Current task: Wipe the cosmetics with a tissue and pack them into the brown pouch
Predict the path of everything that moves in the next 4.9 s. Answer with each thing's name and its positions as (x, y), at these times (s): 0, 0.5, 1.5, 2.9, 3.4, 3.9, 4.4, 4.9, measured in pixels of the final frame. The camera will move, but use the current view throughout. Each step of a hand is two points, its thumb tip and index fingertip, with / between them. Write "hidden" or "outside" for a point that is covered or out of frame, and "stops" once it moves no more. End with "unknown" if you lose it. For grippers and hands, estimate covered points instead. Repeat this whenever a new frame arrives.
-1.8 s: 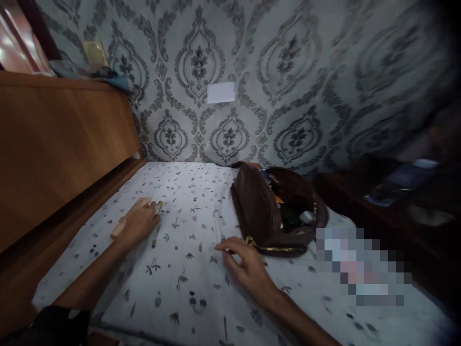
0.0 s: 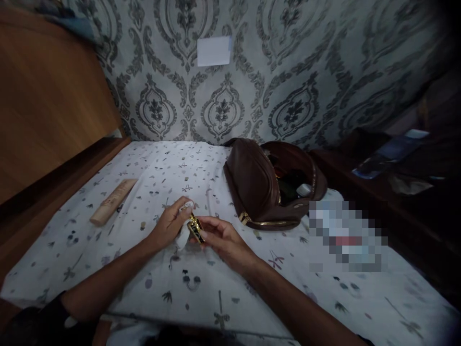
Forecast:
gold lipstick: (196, 230) (189, 229) (195, 238) (202, 237) (214, 215) (199, 217) (194, 223) (205, 212)
white tissue: (183, 234) (177, 230) (191, 223) (196, 230) (195, 239) (185, 239) (181, 232) (201, 219)
left hand: (191, 205)/(192, 212) (176, 193)/(184, 202) (188, 211)/(195, 207) (196, 220)/(206, 217) (195, 226)/(206, 231) (193, 216)/(199, 210) (188, 209)/(190, 215) (199, 227)/(208, 222)
right hand: (199, 233)/(192, 221) (193, 241)/(189, 224) (195, 243)/(188, 233) (205, 222)/(201, 227) (216, 211)/(215, 212) (212, 216)/(211, 212) (204, 223)/(204, 226) (214, 212)/(213, 219)

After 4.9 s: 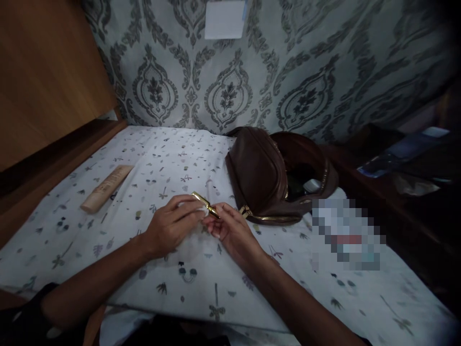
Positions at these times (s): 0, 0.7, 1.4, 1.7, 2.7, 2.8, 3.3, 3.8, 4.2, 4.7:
gold lipstick: (205, 205) (195, 220) (369, 178) (360, 159) (340, 171) (338, 172) (338, 172) hidden hidden hidden
white tissue: (200, 211) (180, 239) (235, 222) (251, 214) (247, 219) (247, 216) (240, 221) (212, 228) (201, 230) (187, 239)
left hand: (198, 220)/(208, 216) (198, 208)/(190, 219) (263, 194)/(258, 188) (268, 187)/(262, 181) (257, 197)/(248, 189) (258, 192)/(248, 178) (261, 190)/(248, 178) (212, 237)/(224, 225) (196, 232)/(210, 229) (181, 233)/(197, 235)
right hand: (215, 205)/(213, 212) (198, 224)/(197, 218) (381, 179)/(371, 150) (360, 157)/(362, 133) (309, 163)/(293, 159) (327, 159)/(311, 153) (394, 178)/(367, 172) (348, 220)/(337, 216) (340, 225)/(330, 220) (325, 210)/(322, 189)

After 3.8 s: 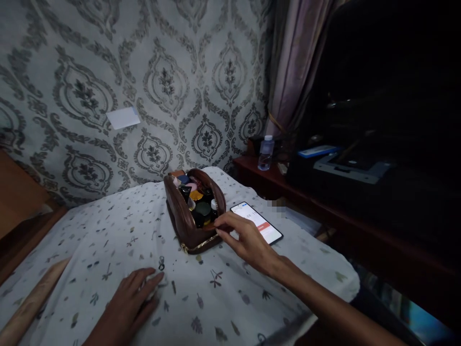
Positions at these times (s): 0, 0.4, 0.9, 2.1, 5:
beige cosmetic tube: (33, 302) (33, 302) (33, 302) outside (136, 273)
white tissue: (153, 285) (142, 294) (126, 316) outside (61, 262)
left hand: (154, 296)/(164, 275) (136, 301)/(151, 288) (118, 312)/(137, 303) outside (57, 267)/(63, 259)
right hand: (218, 229)/(214, 228) (216, 235)/(212, 233) (208, 227)/(203, 213) (142, 329)/(135, 313) (149, 236)/(155, 224)

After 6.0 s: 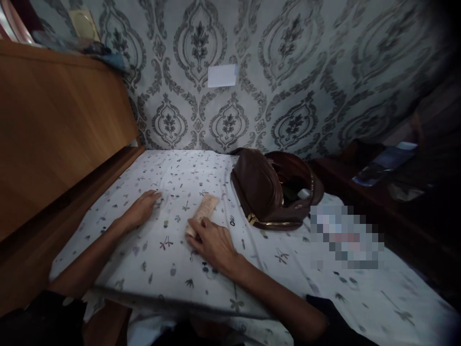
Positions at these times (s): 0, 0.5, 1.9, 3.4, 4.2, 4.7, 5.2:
beige cosmetic tube: (202, 215) (206, 217) (199, 210) (205, 221) (196, 213) (205, 214) (191, 218)
white tissue: (158, 199) (185, 207) (217, 212) (189, 210) (219, 217) (184, 210) (220, 220)
left hand: (153, 202)/(163, 194) (183, 209)/(189, 199) (207, 224)/(219, 212) (186, 208)/(194, 202) (209, 224)/(220, 215) (187, 204)/(186, 203) (224, 231)/(218, 217)
right hand: (187, 238)/(188, 225) (213, 230)/(212, 212) (222, 220)/(220, 210) (217, 227)/(216, 218) (220, 224)/(220, 222) (222, 218)/(219, 213) (221, 219)/(220, 223)

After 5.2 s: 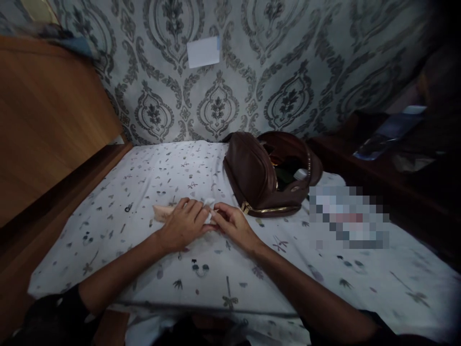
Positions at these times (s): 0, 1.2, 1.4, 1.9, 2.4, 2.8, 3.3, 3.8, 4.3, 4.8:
beige cosmetic tube: (180, 213) (192, 221) (180, 226) (193, 215) (201, 208) (199, 228) (194, 241) (202, 223) (200, 226) (195, 237)
white tissue: (210, 212) (177, 223) (199, 226) (159, 223) (180, 244) (166, 205) (175, 198) (188, 209) (184, 208) (171, 204)
left hand: (213, 224)/(208, 209) (181, 231)/(186, 212) (201, 234)/(203, 214) (163, 227)/(167, 220) (187, 242)/(187, 243) (173, 202)/(173, 185) (186, 198)/(186, 194) (185, 191)/(198, 199) (193, 197)/(190, 183) (177, 192)/(174, 199)
right hand: (208, 211)/(209, 215) (206, 228)/(204, 213) (203, 232)/(203, 218) (214, 206)/(216, 207) (193, 212)/(189, 208) (189, 227)/(188, 227) (190, 250)/(191, 243) (197, 216)/(190, 213) (190, 241)/(186, 222) (192, 250)/(185, 233)

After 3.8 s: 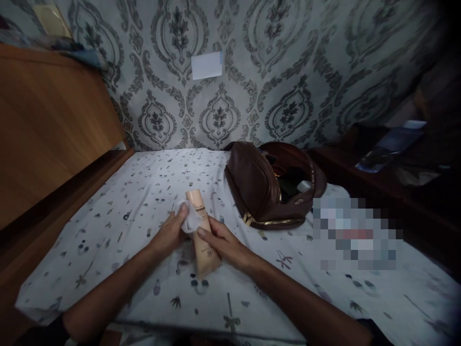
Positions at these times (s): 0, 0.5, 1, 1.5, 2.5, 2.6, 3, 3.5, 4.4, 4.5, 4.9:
beige cosmetic tube: (202, 235) (200, 238) (195, 251) (193, 236) (207, 229) (209, 231) (246, 237) (317, 219) (295, 163) (295, 164) (293, 167)
white tissue: (189, 220) (184, 219) (171, 214) (171, 223) (190, 235) (185, 236) (196, 225) (259, 187) (210, 209) (211, 213) (211, 215)
left hand: (186, 201)/(199, 209) (194, 208)/(191, 193) (177, 202)/(174, 209) (175, 199)/(194, 208) (193, 236)/(199, 221) (188, 239)/(195, 223) (201, 228)/(214, 213) (252, 186)/(280, 166) (212, 212)/(223, 198) (214, 215)/(223, 203) (216, 218)/(222, 210)
right hand: (198, 229)/(190, 224) (190, 255)/(186, 234) (192, 266)/(185, 246) (193, 254)/(185, 238) (203, 233)/(201, 224) (207, 236)/(205, 224) (267, 258)/(259, 235) (354, 250)/(331, 224) (306, 176)/(305, 169) (302, 175)/(302, 173) (298, 182)/(301, 179)

